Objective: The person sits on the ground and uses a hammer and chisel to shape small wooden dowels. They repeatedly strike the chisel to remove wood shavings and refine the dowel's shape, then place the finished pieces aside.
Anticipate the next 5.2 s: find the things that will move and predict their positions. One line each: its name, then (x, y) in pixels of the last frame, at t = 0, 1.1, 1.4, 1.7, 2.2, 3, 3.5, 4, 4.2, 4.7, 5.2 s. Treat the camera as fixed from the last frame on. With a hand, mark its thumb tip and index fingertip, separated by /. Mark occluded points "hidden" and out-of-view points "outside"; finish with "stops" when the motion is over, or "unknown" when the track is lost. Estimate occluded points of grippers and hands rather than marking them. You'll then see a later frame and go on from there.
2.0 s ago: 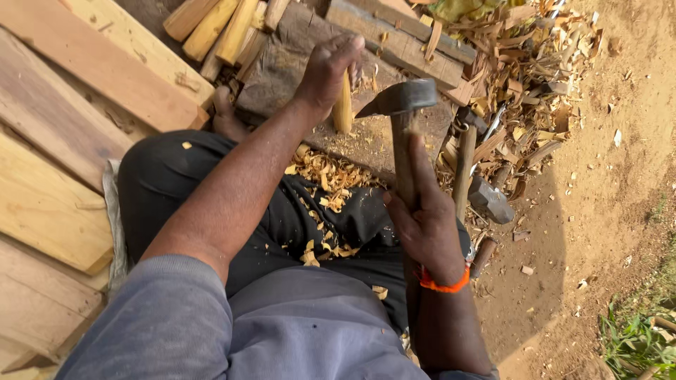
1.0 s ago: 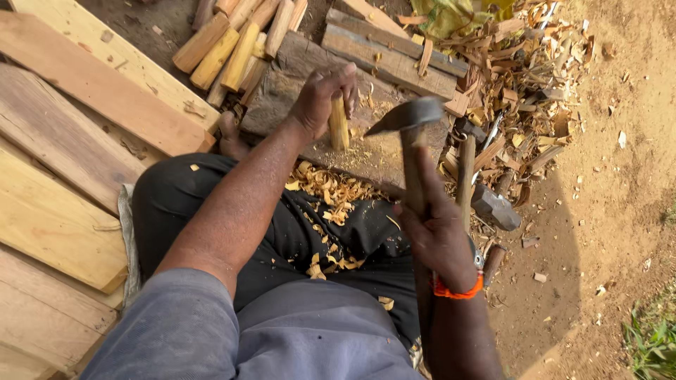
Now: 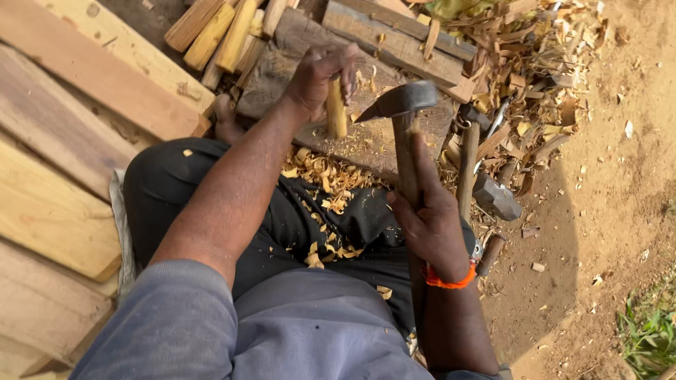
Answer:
adze with wooden handle: (407, 148) (380, 171) (380, 170) (381, 173) (402, 154) (362, 162) (366, 166) (372, 166) (407, 153) (417, 186) (416, 185)
tapered yellow wooden dowel: (336, 108) (347, 114) (346, 112) (347, 108) (334, 107) (329, 109) (328, 115) (324, 115) (325, 106) (340, 107) (336, 116)
left hand: (353, 60)/(342, 82) (365, 57)/(352, 84) (361, 48)/(352, 83) (348, 36)/(352, 76) (342, 46)/(339, 85) (346, 52)/(336, 82) (342, 54)/(335, 79) (340, 44)/(336, 78) (339, 42)/(334, 80) (349, 56)/(359, 62) (340, 93)/(318, 95)
right hand: (393, 201)/(421, 143) (370, 207)/(387, 156) (368, 210)/(387, 158) (368, 210)/(388, 158) (391, 201)/(414, 142) (357, 197)/(369, 138) (362, 197)/(374, 140) (362, 194)/(377, 137) (389, 195)/(413, 136) (404, 212)/(442, 164) (396, 208)/(440, 162)

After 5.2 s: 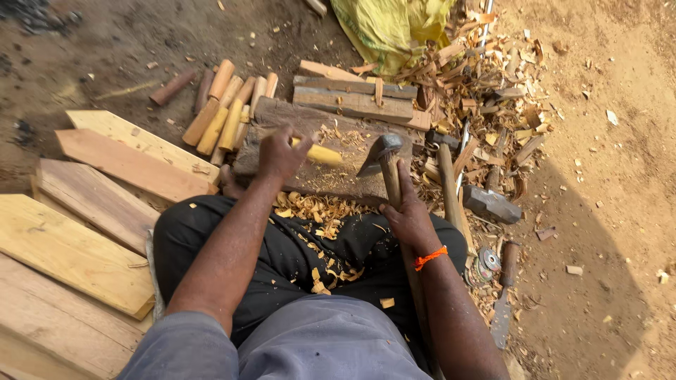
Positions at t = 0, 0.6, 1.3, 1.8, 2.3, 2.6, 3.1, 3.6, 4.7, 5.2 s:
tapered yellow wooden dowel: (316, 153) (306, 193) (315, 272) (311, 173) (310, 137) (312, 134) (274, 98) (219, 93) stops
left hand: (312, 135)/(300, 143) (295, 205)/(306, 198) (324, 293)/(332, 250) (292, 141)/(323, 139) (317, 113)/(305, 105) (327, 124)/(306, 106) (291, 101)/(276, 87) (229, 106)/(202, 72) (235, 117)/(205, 91) (228, 116)/(205, 93)
right hand: (383, 209)/(404, 161) (389, 207)/(413, 162) (387, 204)/(406, 162) (380, 217)/(378, 177) (385, 212)/(369, 168) (386, 215)/(370, 177) (386, 214)/(369, 191) (393, 216)/(367, 186) (385, 216)/(363, 190) (386, 213)/(365, 176)

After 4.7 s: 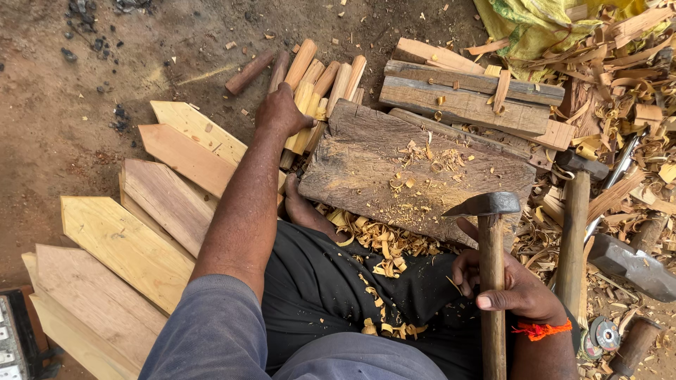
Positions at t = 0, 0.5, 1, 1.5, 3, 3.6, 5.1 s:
adze with wooden handle: (491, 251) (491, 248) (495, 250) (490, 247) (495, 237) (494, 242) (499, 236)
tapered yellow wooden dowel: (302, 100) (298, 98) (290, 84) (278, 65) (261, 82) (284, 80) (326, 110)
yellow wooden dowel: (306, 125) (306, 125) (306, 125) (259, 68) (237, 74) (304, 126) (304, 126)
left hand: (315, 124)/(286, 95) (308, 123)/(287, 96) (324, 127)/(294, 100) (268, 67)/(276, 53) (240, 57)/(261, 34) (305, 93)/(290, 74) (307, 67)/(338, 70)
right hand: (478, 302)/(455, 242) (480, 298)/(460, 221) (484, 302)/(459, 229) (484, 296)/(461, 222) (485, 279)/(465, 216) (484, 291)/(462, 215) (485, 280)/(467, 216)

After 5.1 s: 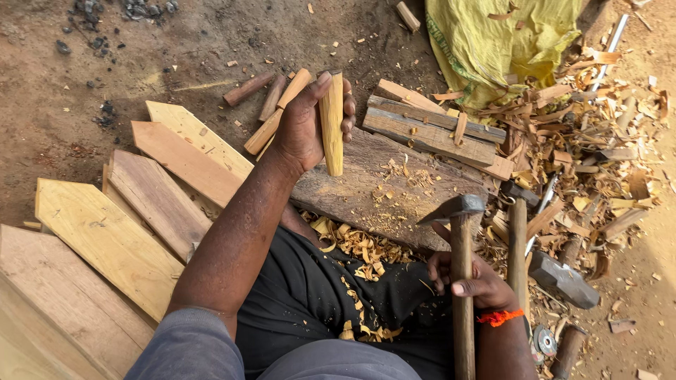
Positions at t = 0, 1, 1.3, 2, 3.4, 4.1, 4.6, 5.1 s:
adze with wooden handle: (461, 249) (431, 210) (446, 203) (406, 198) (396, 217) (443, 204) (435, 207) (420, 204)
tapered yellow wooden dowel: (332, 123) (371, 178) (373, 177) (372, 177) (373, 182) stops
left hand: (324, 82)/(345, 90) (390, 146)/(387, 152) (393, 146)/(386, 153) (394, 144)/(388, 151) (393, 147)/(389, 152) (393, 154)/(382, 161) (391, 150)/(384, 162) (395, 148)/(384, 155)
right hand: (453, 285)/(431, 233) (411, 241)/(428, 180) (422, 242)/(448, 183) (401, 238)/(412, 178) (392, 248)/(398, 192) (419, 237)/(449, 176) (418, 246)/(437, 190) (412, 246)/(422, 187)

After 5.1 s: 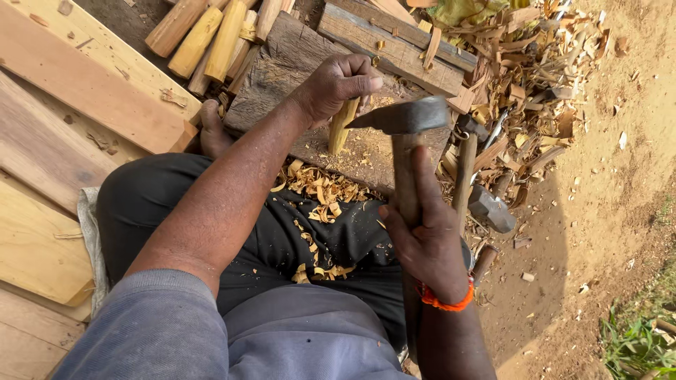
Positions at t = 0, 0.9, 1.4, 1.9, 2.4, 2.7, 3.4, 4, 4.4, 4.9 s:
adze with wooden handle: (408, 169) (443, 176) (393, 173) (435, 220) (440, 222) (441, 215) (435, 218) (421, 198) (396, 186) (394, 178)
tapered yellow wooden dowel: (342, 122) (339, 124) (337, 116) (351, 131) (353, 141) (346, 153) (364, 104) (359, 132) stops
left hand: (381, 84)/(363, 89) (369, 77)/(359, 100) (372, 72)/(353, 82) (371, 86)/(362, 101) (366, 114)/(337, 117) (333, 157)/(329, 131) (371, 133)/(384, 115) (389, 101)/(376, 108) (399, 105)/(378, 114) (397, 100)/(379, 113)
right hand: (386, 213)/(418, 149) (407, 214)/(456, 153) (375, 212)/(400, 151) (414, 245)/(453, 197) (412, 244)/(458, 196) (414, 239)/(463, 192) (411, 245)/(453, 198) (400, 234)/(437, 177) (378, 221)/(408, 161) (383, 216)/(410, 158)

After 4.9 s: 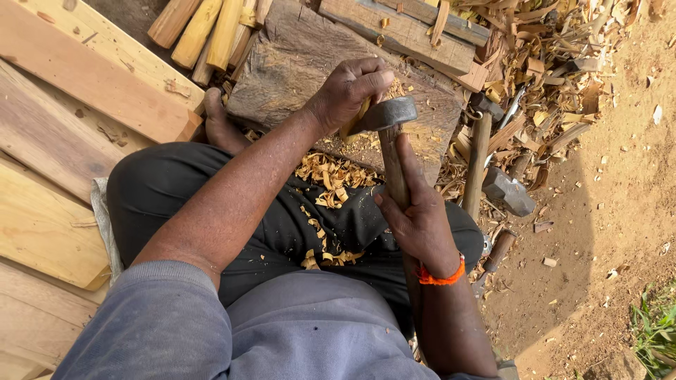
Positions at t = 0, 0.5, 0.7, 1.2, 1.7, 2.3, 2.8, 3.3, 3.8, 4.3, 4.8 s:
adze with wooden handle: (393, 160) (392, 169) (426, 183) (435, 186) (433, 186) (439, 187) (535, 197) (558, 177) (489, 160) (436, 151) (434, 156)
tapered yellow wooden dowel: (356, 114) (354, 115) (353, 109) (351, 115) (354, 107) (368, 102) (383, 98) (384, 102) (380, 94) (383, 98) (384, 101)
left hand: (393, 77)/(377, 93) (386, 68)/(374, 84) (375, 43)/(368, 62) (384, 71)/(371, 76) (368, 51)/(375, 72) (373, 24)/(374, 50) (417, 62)/(403, 57) (411, 63)/(402, 56) (404, 50)/(401, 47) (397, 43)/(397, 40) (398, 41)/(399, 40)
right hand: (383, 201)/(409, 138) (379, 202)/(405, 141) (405, 213)/(439, 161) (413, 209)/(454, 160) (410, 218)/(450, 172) (411, 236)/(451, 185) (471, 248)/(556, 207) (487, 235)/(578, 191) (452, 227)/(510, 183) (411, 204)/(449, 154) (416, 208)/(453, 153)

